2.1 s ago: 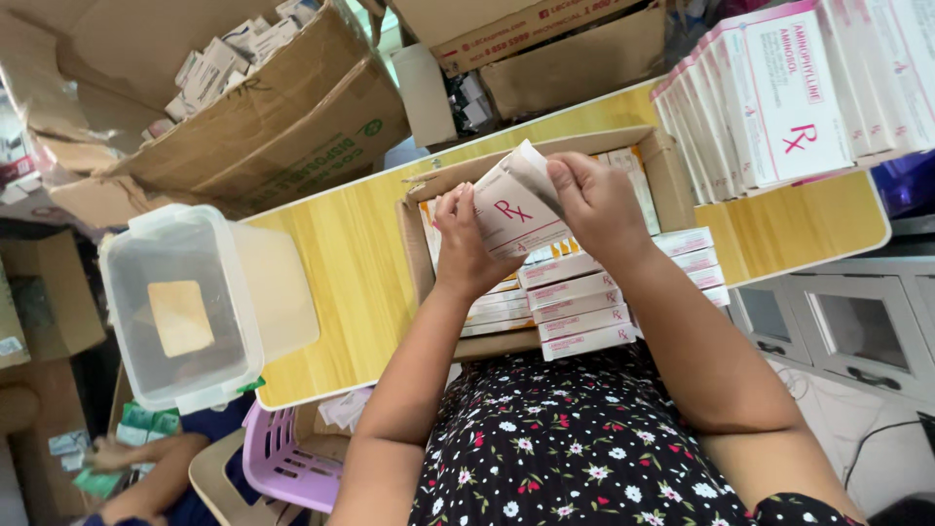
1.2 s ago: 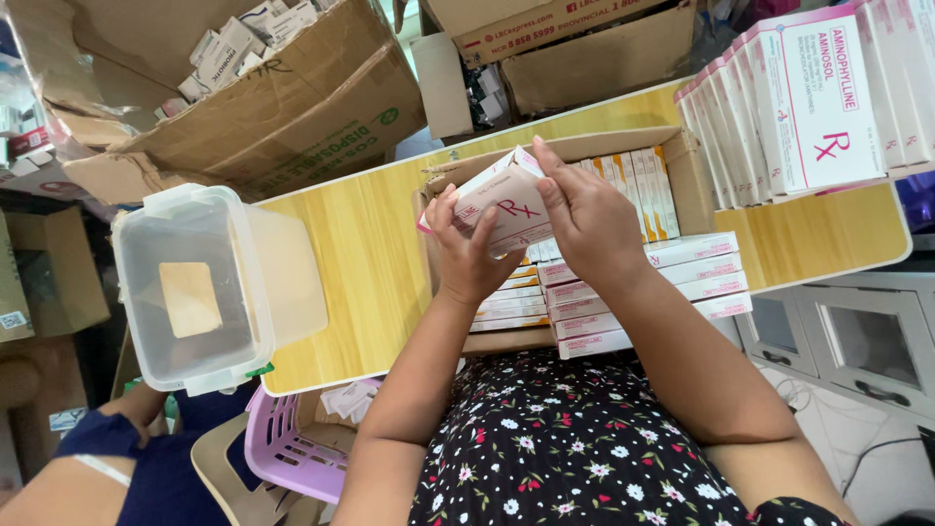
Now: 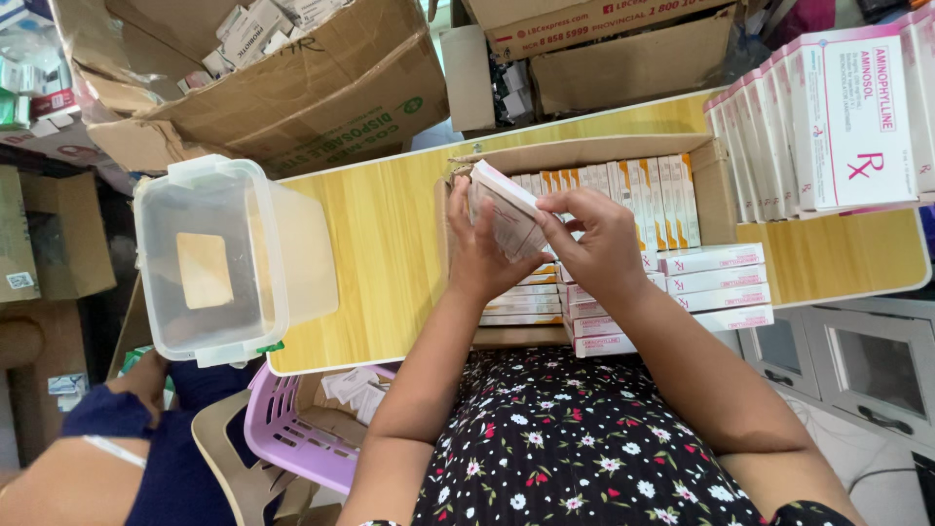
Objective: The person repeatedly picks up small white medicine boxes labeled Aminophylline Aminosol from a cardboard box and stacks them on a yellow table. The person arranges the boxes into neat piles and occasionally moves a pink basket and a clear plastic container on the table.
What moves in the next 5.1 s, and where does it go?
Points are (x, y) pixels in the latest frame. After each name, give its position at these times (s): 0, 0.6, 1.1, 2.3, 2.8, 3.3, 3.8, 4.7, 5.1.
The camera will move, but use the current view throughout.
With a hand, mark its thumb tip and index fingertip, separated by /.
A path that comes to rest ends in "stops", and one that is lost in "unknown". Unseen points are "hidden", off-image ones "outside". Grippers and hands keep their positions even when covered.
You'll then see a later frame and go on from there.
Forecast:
white and pink Aminophylline box: (508, 212) (504, 215) (495, 213) (491, 268) (499, 255) (521, 266) (521, 266) (521, 266) hidden
bunch of white and pink Aminophylline boxes: (859, 120) (859, 120) (859, 120) (859, 120) (859, 120) (859, 120) (859, 120) (632, 130) (480, 264)
left hand: (547, 255)/(487, 205) (544, 248)/(495, 211) (543, 243)/(495, 209) (484, 266)/(452, 235) (510, 301)/(487, 259) (528, 274)/(512, 223) (833, 120)/(817, 47) (549, 172)/(503, 134) (487, 337)/(481, 320)
right hand: (540, 214)/(540, 203) (543, 212)/(547, 214) (523, 218)/(494, 190) (513, 228)/(498, 201) (511, 223)/(494, 183) (917, 185)/(921, 180) (838, 254)/(830, 231) (731, 182)/(731, 106) (488, 223)/(481, 194)

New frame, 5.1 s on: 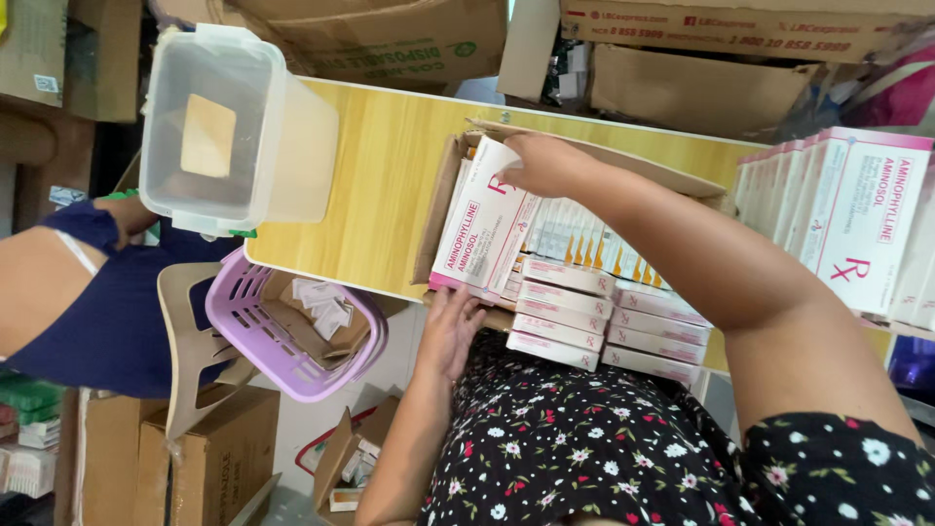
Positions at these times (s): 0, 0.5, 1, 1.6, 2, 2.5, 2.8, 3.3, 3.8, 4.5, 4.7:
bunch of white and pink Aminophylline boxes: (482, 216) (474, 236) (464, 226) (547, 223) (547, 223) (547, 223) (547, 223) (547, 223) (547, 223) hidden hidden
bunch of white and pink Aminophylline boxes: (920, 241) (920, 241) (920, 241) (920, 241) (920, 241) outside outside outside (586, 171) (492, 268) (487, 269)
left hand: (462, 284)/(463, 268) (431, 327)/(435, 294) (450, 287)/(411, 245) (874, 244)/(892, 203) outside outside outside outside (518, 236)/(468, 125) (448, 346)/(400, 321) (462, 314)/(421, 288)
right hand: (505, 179)/(510, 149) (497, 182)/(499, 165) (533, 174)/(521, 125) outside outside outside outside outside (680, 137)/(670, 107) (488, 215)/(484, 174) (486, 218)/(480, 175)

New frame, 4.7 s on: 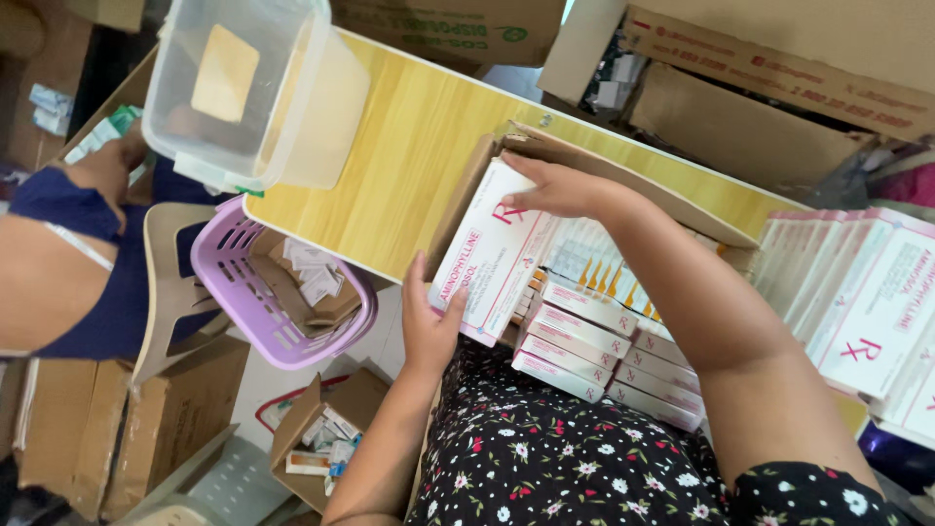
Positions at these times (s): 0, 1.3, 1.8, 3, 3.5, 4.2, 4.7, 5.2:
bunch of white and pink Aminophylline boxes: (884, 307) (884, 307) (888, 332) (706, 259) (661, 266) (682, 279) (660, 275) (677, 273)
pair of white and pink Aminophylline boxes: hidden hidden hidden (857, 305) (857, 305) (857, 305) (857, 305) (833, 304)
left hand: (459, 292)/(422, 257) outside outside/(904, 261) (652, 222)/(623, 192) (622, 240)/(612, 230) (714, 238)/(655, 226) (693, 235)/(641, 224) (699, 233)/(656, 220)
right hand: (504, 201)/(506, 155) (862, 413)/(837, 387) (894, 384)/(875, 351) (767, 306)/(746, 283) (714, 298)/(707, 287) (727, 258)/(740, 263) (844, 304)/(920, 288) (823, 297)/(846, 290)

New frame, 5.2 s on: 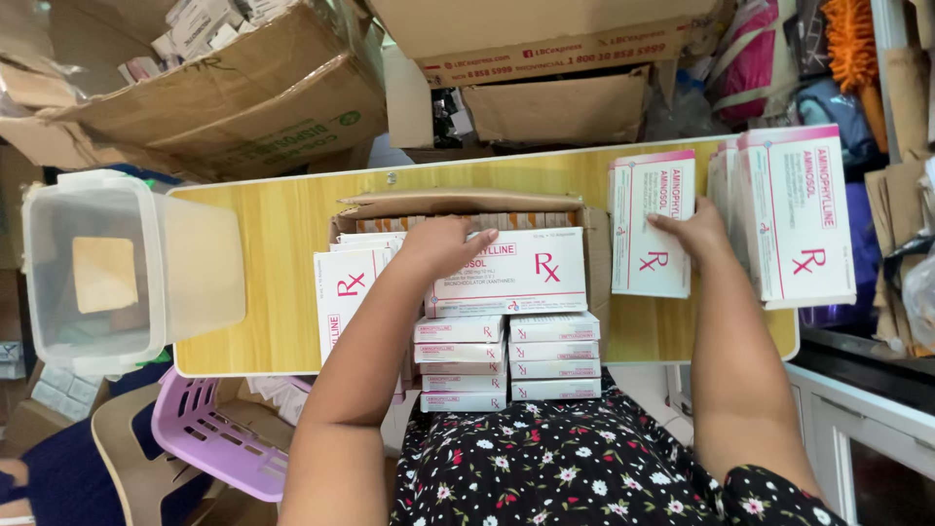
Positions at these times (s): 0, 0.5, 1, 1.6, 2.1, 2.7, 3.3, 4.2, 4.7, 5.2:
pair of white and pink Aminophylline boxes: (653, 225) (591, 156) (484, 216) (482, 217) (482, 219) (485, 223) (515, 204) stops
white and pink Aminophylline box: hidden (621, 232) (621, 232) (621, 232) (621, 232) (621, 232) (621, 232) (562, 250) (508, 273) (524, 268)
left hand: (493, 235)/(468, 238) (411, 253)/(373, 213) (423, 283)/(412, 264) (466, 294)/(449, 252) (327, 259)/(302, 241) (360, 255)/(342, 250) (444, 249)/(419, 219) (429, 280)/(422, 244) (451, 287)/(429, 235) (589, 265)/(584, 184)
right hand: (653, 220)/(670, 204) (607, 180)/(646, 124) (476, 239)/(456, 202) (471, 228)/(456, 205) (449, 246)/(440, 193) (445, 268)/(439, 209) (624, 264)/(702, 234) (596, 262)/(577, 215) (547, 255)/(570, 200) (869, 340)/outside

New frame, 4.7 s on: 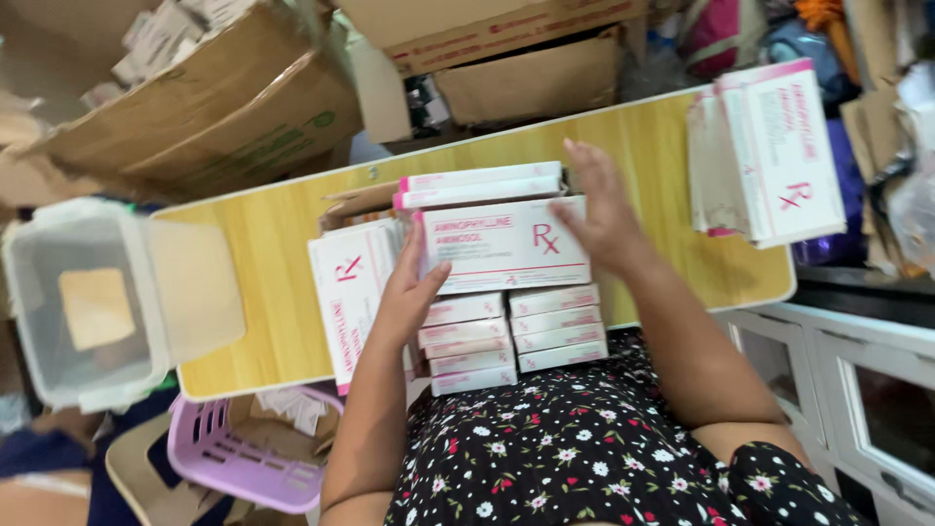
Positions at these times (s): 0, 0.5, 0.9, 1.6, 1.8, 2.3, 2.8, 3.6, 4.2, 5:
white and pink Aminophylline box: (786, 153) (786, 153) (786, 153) (754, 130) (626, 156) (484, 223) (451, 245) (476, 275) (506, 271) (493, 293)
left hand: (451, 266)/(420, 220) (585, 217)/(567, 137) (777, 106)/(761, 43) (676, 105)/(662, 83) (514, 165)/(511, 140) (384, 251)/(408, 233) (357, 275)/(362, 244) (392, 282)/(401, 268) (548, 328)/(526, 237) (535, 347)/(532, 274)
right hand: (541, 216)/(555, 158) (866, 244)/outside (822, 246)/(835, 244) (795, 219)/(833, 194) (707, 220)/(747, 166) (596, 226)/(586, 181) (553, 258)/(556, 194) (567, 224)/(540, 205) (572, 206)/(552, 179) (537, 259)/(524, 220)

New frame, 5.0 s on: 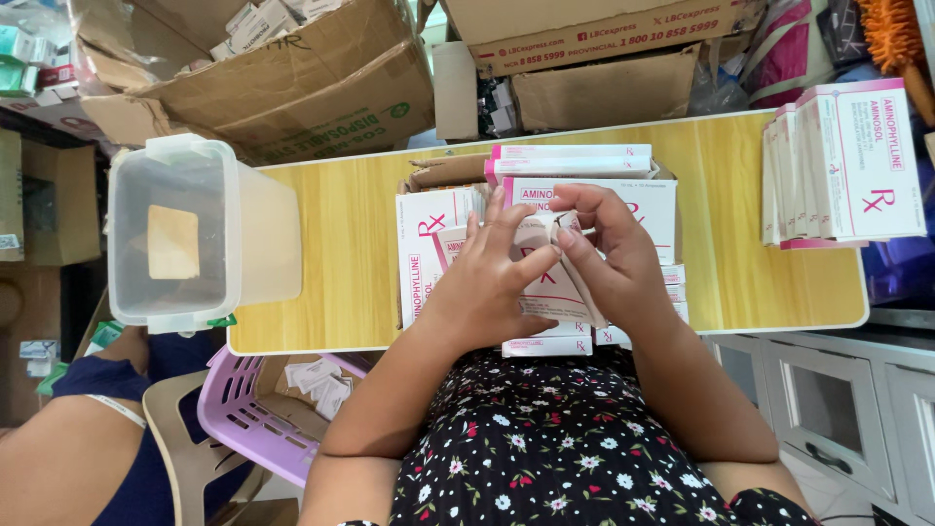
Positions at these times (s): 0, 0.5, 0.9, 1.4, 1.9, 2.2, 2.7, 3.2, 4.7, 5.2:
white and pink Aminophylline box: (519, 266) (496, 245) (633, 192) (595, 224) (574, 211) (582, 224) (582, 224) (582, 224) (582, 224) hidden
bunch of flat white and pink Aminophylline boxes: (868, 161) (868, 161) (868, 161) (868, 161) (868, 161) (868, 161) (868, 161) (868, 161) (852, 197) (538, 206)
left hand: (550, 329)/(559, 253) (554, 293)/(589, 206) (508, 228)/(492, 170) (517, 209)/(497, 181) (510, 212)/(505, 185) (528, 210)/(485, 160) (801, 143)/(770, 88) outside/(885, 54) (785, 156)/(745, 144) (423, 197)/(423, 183)
right hand: (566, 236)/(561, 198) (571, 255)/(591, 212) (704, 209)/(727, 181) (698, 201)/(691, 188) (651, 199)/(657, 185) (723, 221)/(704, 204) (869, 275)/(842, 272) (921, 273)/(860, 256) outside/(898, 185) (650, 169)/(620, 149)

